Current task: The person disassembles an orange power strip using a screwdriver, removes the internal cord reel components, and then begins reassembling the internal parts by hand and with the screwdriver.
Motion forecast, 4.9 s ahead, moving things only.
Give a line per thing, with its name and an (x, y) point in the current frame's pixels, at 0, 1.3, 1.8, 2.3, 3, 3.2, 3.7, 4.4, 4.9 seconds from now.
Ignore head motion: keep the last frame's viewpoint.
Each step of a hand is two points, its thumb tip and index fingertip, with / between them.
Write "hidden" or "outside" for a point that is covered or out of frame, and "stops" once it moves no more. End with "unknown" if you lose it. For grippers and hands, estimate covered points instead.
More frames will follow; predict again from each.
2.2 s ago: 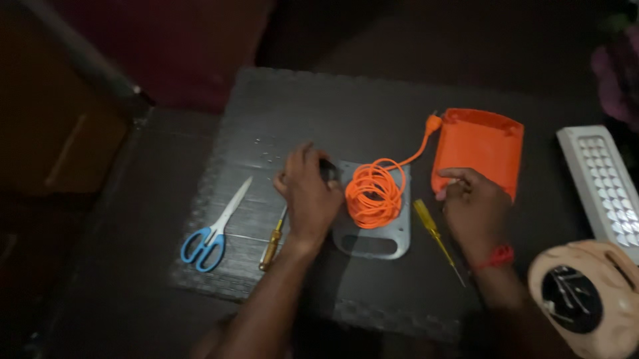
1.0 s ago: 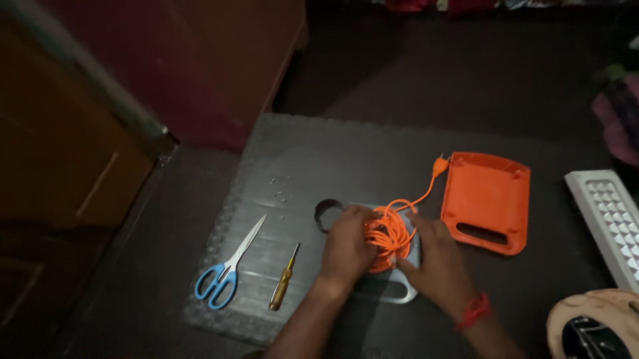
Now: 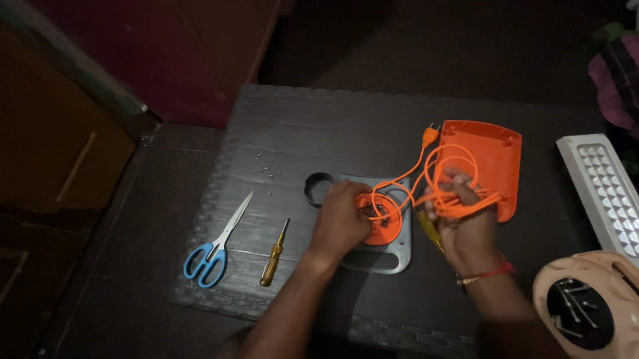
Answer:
orange power cord with plug: (451, 185) (403, 162) stops
round orange socket disc: (379, 219) (382, 217) (382, 215) (382, 207) (385, 229) (384, 233) (385, 238) (398, 274) (393, 236)
short amber-handled screwdriver: (276, 254) (276, 254) (276, 254) (276, 254) (276, 254) (276, 254) (263, 266) (473, 259) (471, 232)
long yellow screwdriver: (433, 235) (433, 235) (433, 235) (433, 235) (433, 235) (433, 235) (433, 235) (433, 235) (461, 218)
left hand: (363, 214)/(367, 192) (382, 224)/(372, 187) (377, 220)/(373, 203) (371, 198)/(368, 182) (357, 205)/(363, 200) (369, 223)/(369, 207) (374, 234)/(380, 219) (362, 256)/(394, 249) (377, 220)/(386, 220)
right hand: (458, 176)/(444, 166) (448, 180)/(467, 155) (403, 224)/(408, 216) (405, 218)/(410, 217) (405, 218)/(395, 215) (403, 225)/(402, 223) (266, 257)/(257, 248) (473, 239)/(469, 236) (466, 226)/(459, 227)

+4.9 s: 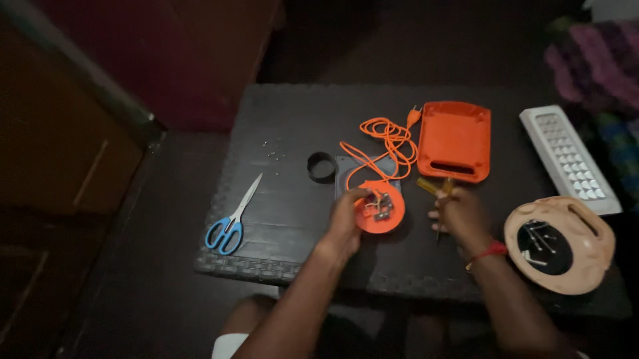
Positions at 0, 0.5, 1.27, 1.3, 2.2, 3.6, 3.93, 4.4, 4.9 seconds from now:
round orange socket disc: (378, 206) (388, 205) (388, 204) (388, 204) (383, 198) (380, 193) (378, 193) (373, 199) (376, 200)
short amber-handled screwdriver: (443, 201) (438, 182) (432, 177) (431, 178) (426, 178) (422, 177) (417, 183) stops
long yellow screwdriver: (434, 191) hidden hidden hidden (451, 163) stops
left hand: (365, 194)/(373, 194) (376, 198)/(379, 191) (373, 199)/(378, 188) (371, 197)/(378, 187) (367, 191)/(368, 184) (366, 191)/(368, 183) (365, 192)/(364, 185) (362, 197)/(359, 190) (363, 200)/(361, 191)
right hand: (439, 197)/(434, 200) (439, 167)/(437, 170) (431, 165)/(441, 153) (430, 166)/(439, 153) (420, 172)/(432, 162) (416, 173)/(427, 166) (412, 177)/(425, 173) (408, 183)/(411, 170) (416, 174)/(418, 153)

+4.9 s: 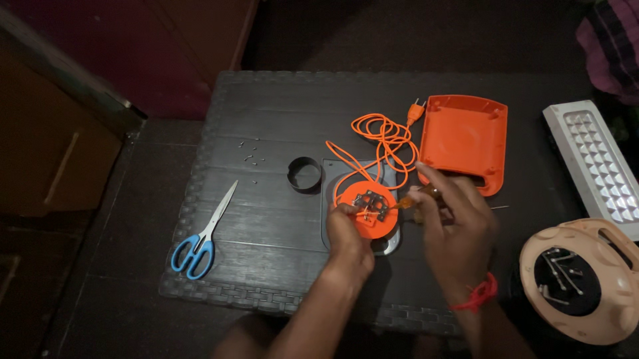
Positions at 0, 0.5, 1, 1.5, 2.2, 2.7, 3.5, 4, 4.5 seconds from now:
round orange socket disc: (369, 209) (369, 211) (371, 211) (373, 207) (373, 196) (372, 198) (375, 204) stops
short amber-handled screwdriver: (412, 200) (409, 201) (411, 203) (430, 197) (421, 215) (428, 206) (424, 194) stops
left hand: (354, 210)/(351, 199) (350, 207)/(357, 198) (352, 209)/(362, 196) (357, 217)/(357, 190) (364, 207)/(375, 187) (360, 210)/(371, 187) (357, 210)/(361, 188) stops
right hand: (416, 191)/(419, 164) (413, 192)/(410, 166) (421, 190)/(414, 176) (428, 191)/(425, 177) (396, 215)/(398, 198) (411, 206)/(414, 182) (430, 187)/(435, 161) (431, 187)/(436, 160) (429, 189)/(434, 166)

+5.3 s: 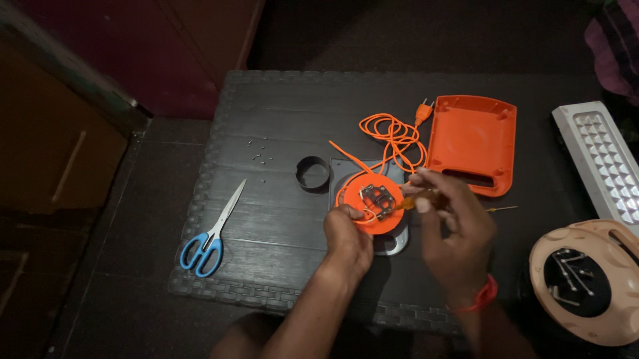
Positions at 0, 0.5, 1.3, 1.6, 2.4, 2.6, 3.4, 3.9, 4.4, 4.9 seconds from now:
right hand: (420, 199)/(422, 174) (433, 190)/(433, 173) (435, 189)/(441, 180) (435, 189)/(441, 179) (427, 192)/(427, 171) (431, 191)/(431, 171) (426, 192)/(429, 176) (425, 195)/(423, 174) (429, 191)/(439, 173) (427, 192)/(436, 176)

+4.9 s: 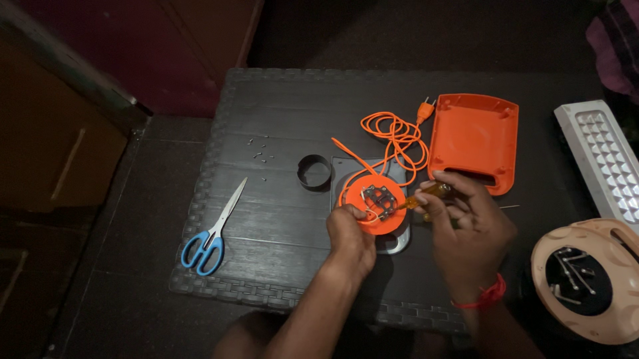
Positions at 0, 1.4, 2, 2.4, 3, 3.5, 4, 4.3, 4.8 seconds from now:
short amber-handled screwdriver: (420, 198) (415, 203) (415, 203) (415, 204) (410, 202) (416, 201) (416, 218) stops
left hand: (359, 212)/(363, 201) (361, 212)/(362, 196) (360, 212)/(364, 199) (361, 214)/(364, 198) (359, 213)/(360, 202) (359, 212)/(361, 199) (361, 208)/(367, 192) (364, 207)/(365, 187) (362, 201)/(377, 194)
right hand: (427, 191)/(436, 174) (429, 190)/(433, 178) (427, 192)/(433, 179) (426, 193)/(432, 178) (424, 196)/(422, 173) (443, 188)/(435, 171) (394, 213)/(394, 201) (394, 211)/(397, 203) (400, 219)/(397, 209)

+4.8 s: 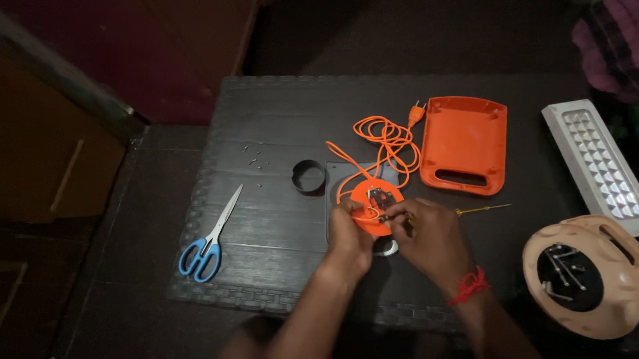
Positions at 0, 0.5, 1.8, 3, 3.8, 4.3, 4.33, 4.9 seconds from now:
orange power cord with plug: (386, 146) (386, 146) (386, 146) (386, 146) (379, 162) (376, 160) (376, 161) (371, 165)
round orange socket disc: (377, 206) (384, 205) (385, 203) (338, 205) (329, 219) (329, 224) (327, 226) (338, 235)
short amber-handled screwdriver: (410, 220) (417, 217) (419, 218) (442, 223) (388, 230) (386, 244) (386, 245) (382, 262)
left hand: (357, 204)/(372, 197) (385, 213)/(383, 194) (379, 214)/(381, 188) (326, 203)/(332, 192) (322, 215)/(314, 203) (321, 213)/(310, 203) (317, 212)/(303, 197) (329, 201)/(330, 197)
right hand: (394, 221)/(390, 211) (397, 218)/(398, 210) (404, 215)/(398, 206) (422, 215)/(419, 216) (372, 230)/(369, 224) (367, 227)/(364, 227) (368, 224)/(364, 224) (351, 199)/(339, 212)

